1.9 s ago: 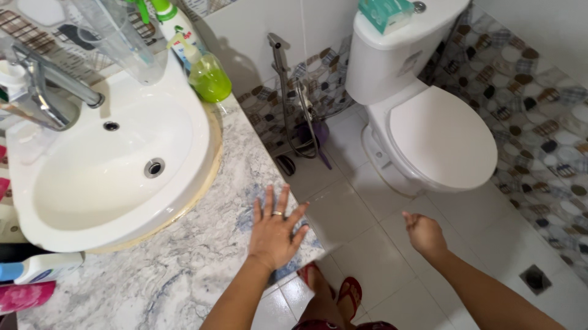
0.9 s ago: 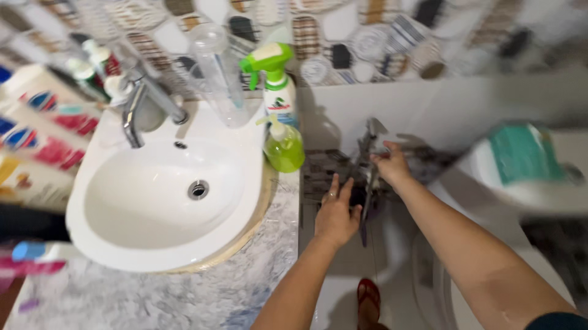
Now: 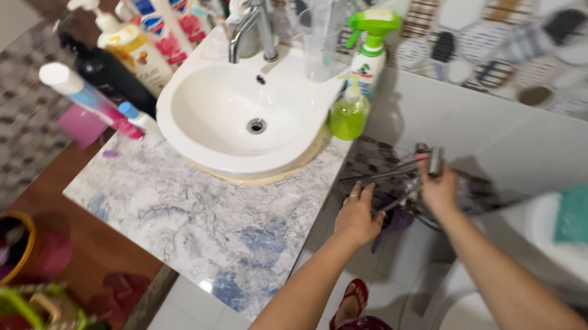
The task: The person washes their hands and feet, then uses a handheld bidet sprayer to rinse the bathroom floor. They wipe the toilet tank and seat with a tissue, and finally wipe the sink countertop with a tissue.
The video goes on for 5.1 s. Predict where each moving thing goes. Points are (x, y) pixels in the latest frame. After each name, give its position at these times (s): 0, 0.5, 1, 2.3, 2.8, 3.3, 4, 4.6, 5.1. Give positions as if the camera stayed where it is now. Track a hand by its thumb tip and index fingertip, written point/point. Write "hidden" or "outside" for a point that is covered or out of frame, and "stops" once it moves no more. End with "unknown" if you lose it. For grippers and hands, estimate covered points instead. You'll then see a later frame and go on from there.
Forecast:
chrome handheld bidet sprayer with hose: (432, 168) (359, 302) outside outside outside outside outside outside outside
left hand: (382, 217)/(370, 184) (358, 311)/(360, 294) outside outside/(180, 329) outside outside outside outside outside
right hand: (421, 162)/(421, 160) (375, 287)/(376, 276) outside outside outside outside outside outside outside

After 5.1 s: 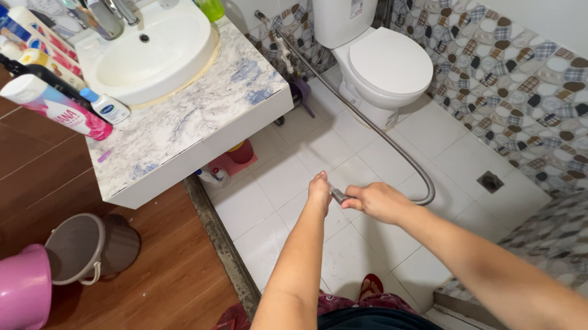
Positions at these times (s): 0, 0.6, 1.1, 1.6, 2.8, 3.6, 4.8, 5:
chrome handheld bidet sprayer with hose: (345, 199) (344, 241) (345, 248) (331, 222) (340, 186) (315, 209) (298, 250) (289, 277)
left hand: (323, 173)/(323, 173) (311, 196)/(311, 199) (314, 222)/(312, 225) (314, 207)/(314, 207) (299, 165)/(304, 169) (322, 178)/(325, 177) (332, 220)/(334, 223) (327, 227)/(328, 230)
right hand: (342, 203)/(352, 199) (338, 251)/(347, 239) (339, 263)/(348, 250) (326, 230)/(337, 224) (355, 183)/(337, 186) (333, 210)/(319, 204) (309, 269)/(303, 250) (294, 304)/(294, 280)

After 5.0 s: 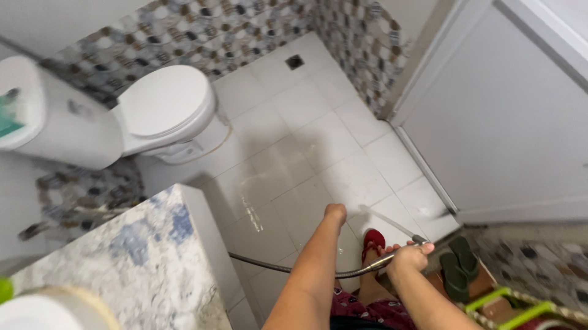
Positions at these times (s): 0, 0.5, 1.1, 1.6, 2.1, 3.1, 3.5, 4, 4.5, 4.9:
chrome handheld bidet sprayer with hose: (402, 250) (449, 277) (492, 298) (484, 293) (465, 280) (449, 279) (443, 279) (440, 277) (451, 277) (424, 256)
left hand: (342, 205)/(342, 206) (403, 227)/(404, 224) (462, 260)/(463, 256) (444, 237)/(441, 230) (423, 227)/(419, 224) (397, 219)/(394, 218) (382, 214)/(381, 214) (381, 213)/(381, 214) (377, 211)/(378, 212) (373, 209)/(375, 211)
right hand: (433, 248)/(406, 245) (487, 281)/(452, 269) (537, 306)/(497, 290) (527, 301)/(487, 285) (512, 284)/(471, 271) (487, 276)/(453, 272) (475, 276)/(442, 274) (467, 274)/(436, 274) (485, 280)/(453, 273) (453, 250)/(421, 249)

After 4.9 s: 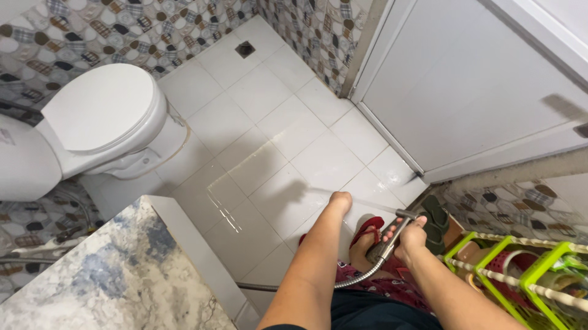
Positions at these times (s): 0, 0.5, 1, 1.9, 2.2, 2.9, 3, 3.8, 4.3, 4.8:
chrome handheld bidet sprayer with hose: (401, 228) (404, 212) (402, 185) (382, 120) (370, 110) (357, 100) (350, 100) (310, 123) (292, 133) (273, 129)
left hand: (347, 195)/(349, 196) (354, 188)/(357, 190) (361, 173)/(365, 175) (335, 124)/(335, 126) (320, 133)/(318, 133) (307, 129)/(308, 130) (306, 130)/(308, 130) (270, 162)/(267, 163) (254, 165)/(254, 164) (246, 182)/(248, 181)
right hand: (426, 217)/(398, 222) (436, 203)/(405, 205) (434, 176)/(401, 178) (403, 102)/(379, 117) (388, 93)/(366, 109) (373, 77)/(352, 97) (366, 78)/(346, 100) (320, 102)/(306, 126) (297, 107)/(289, 134) (272, 110)/(272, 135)

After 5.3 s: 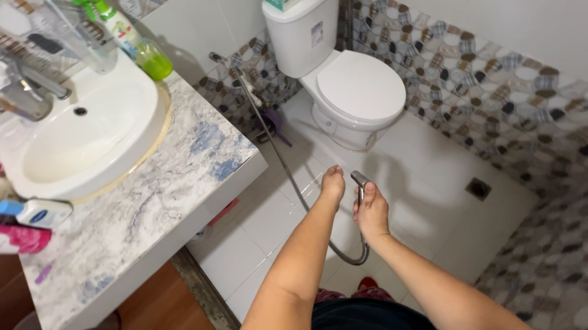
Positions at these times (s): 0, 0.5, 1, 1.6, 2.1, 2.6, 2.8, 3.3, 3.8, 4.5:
chrome handheld bidet sprayer with hose: (360, 188) (384, 184) (375, 208) (342, 223) (307, 263) (274, 310) (263, 329) outside outside outside
left hand: (339, 170)/(340, 168) (340, 178)/(338, 177) (338, 190)/(339, 191) (315, 200)/(310, 201) (280, 237)/(276, 238) (254, 265)/(250, 268) (248, 283)/(247, 283) outside outside outside
right hand: (371, 182)/(357, 194) (395, 179)/(377, 191) (380, 202)/(371, 214) (346, 212)/(340, 230) (306, 268)/(312, 266) (273, 315)/(286, 306) outside/(275, 322) outside outside outside

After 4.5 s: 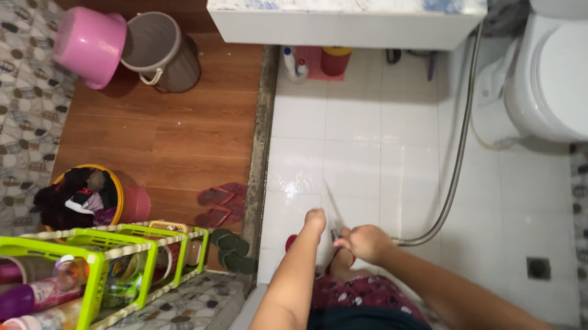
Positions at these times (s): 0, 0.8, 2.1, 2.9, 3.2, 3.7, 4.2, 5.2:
chrome handheld bidet sprayer with hose: (339, 237) (355, 190) (386, 218) (386, 188) (395, 178) (382, 154) (432, 131) (466, 143)
left hand: (327, 221)/(323, 216) (338, 167)/(336, 165) (347, 177)/(345, 178) (370, 155)/(368, 156) (366, 143)/(365, 145) (368, 135)/(366, 140) (397, 120)/(398, 121) (428, 115)/(429, 115)
right hand: (335, 243)/(348, 237) (352, 193)/(362, 192) (381, 220)/(393, 219) (383, 192)/(397, 191) (387, 181)/(404, 182) (369, 155)/(385, 165) (435, 130)/(423, 143) (481, 143)/(457, 144)

